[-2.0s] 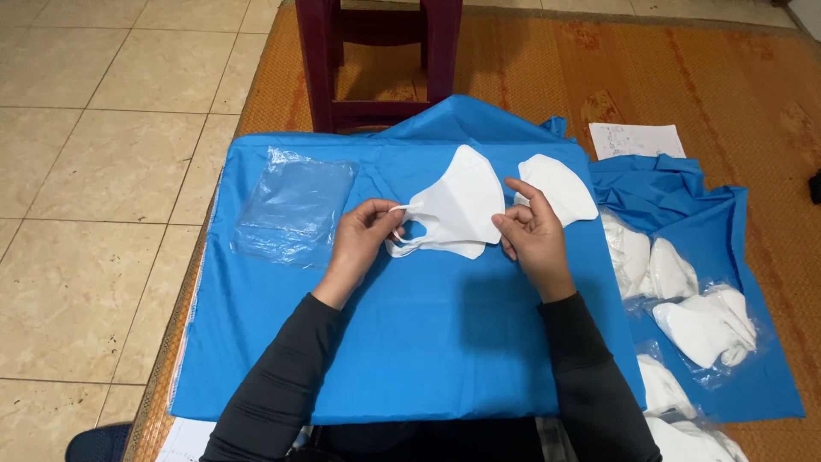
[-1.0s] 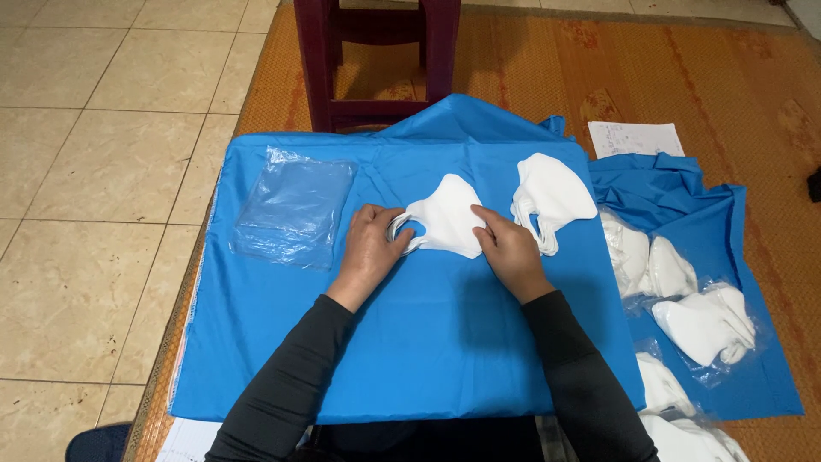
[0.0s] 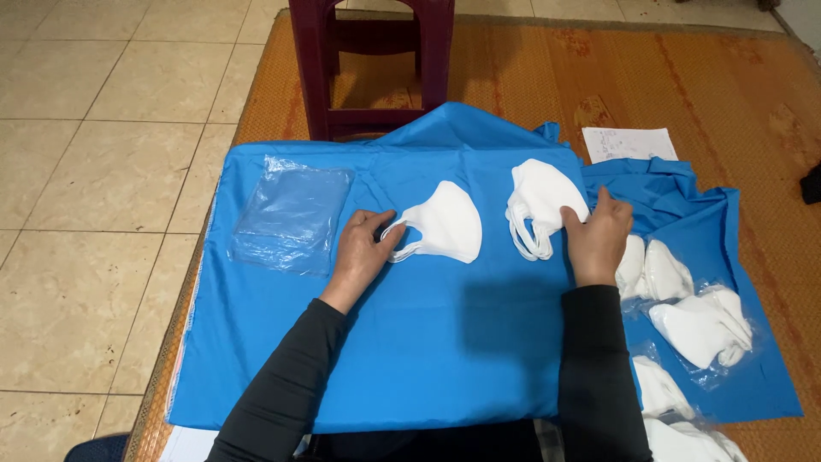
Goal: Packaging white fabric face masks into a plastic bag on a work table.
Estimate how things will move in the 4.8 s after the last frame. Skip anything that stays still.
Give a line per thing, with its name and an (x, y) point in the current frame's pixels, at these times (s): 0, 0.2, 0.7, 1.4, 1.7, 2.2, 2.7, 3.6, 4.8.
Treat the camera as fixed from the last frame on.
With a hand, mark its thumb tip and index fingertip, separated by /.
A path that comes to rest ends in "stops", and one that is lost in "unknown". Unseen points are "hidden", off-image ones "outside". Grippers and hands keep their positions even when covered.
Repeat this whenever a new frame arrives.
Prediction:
white fabric face mask: (548, 195) (547, 193) (547, 191) (536, 176) (474, 198) (448, 210) (442, 220) (439, 227) (439, 227)
left hand: (402, 230)/(392, 214) (403, 229)/(392, 214) (400, 227)/(391, 214) (406, 226)/(393, 206) (418, 233)/(412, 196) (397, 225)/(393, 213) (398, 235)/(394, 216) (400, 235)/(394, 218) (398, 219)/(390, 212)
right hand: (565, 210)/(602, 191) (562, 212)/(588, 199) (574, 203)/(585, 203) (574, 188)/(580, 187) (518, 211)/(524, 201) (487, 222)/(491, 196) (476, 231)/(472, 211) (489, 219)/(487, 204) (579, 206)/(586, 205)

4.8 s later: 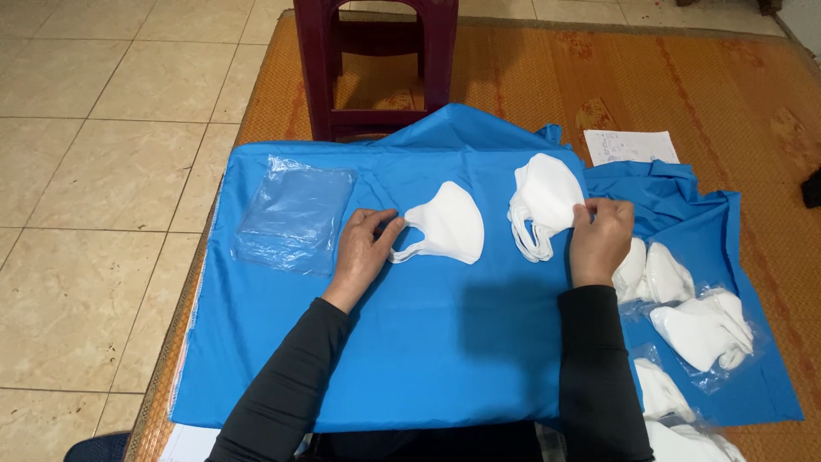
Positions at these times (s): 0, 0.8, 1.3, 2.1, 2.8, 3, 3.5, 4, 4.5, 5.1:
white fabric face mask: (549, 193) (518, 185) (448, 203) (441, 223) stops
white fabric face mask: hidden hidden (552, 196) (552, 196) (552, 196) (552, 196) (552, 196) (549, 193) (513, 182) (454, 204)
left hand: (401, 220)/(393, 213) (410, 221)/(398, 202) (395, 219)/(394, 194) (406, 238)/(400, 214) (396, 237)/(402, 213) (405, 234)/(397, 209) (404, 223)/(392, 208) (400, 216)/(391, 209) (412, 221)/(406, 198) (391, 218)/(389, 212)
right hand: (581, 208)/(588, 208) (560, 201)/(569, 194) (496, 219)/(508, 189) (481, 234)/(474, 213) (479, 235)/(470, 221) (524, 212)/(522, 198) (570, 213)/(595, 199) (582, 206)/(592, 207) (549, 202)/(556, 192) (492, 223)/(497, 196)

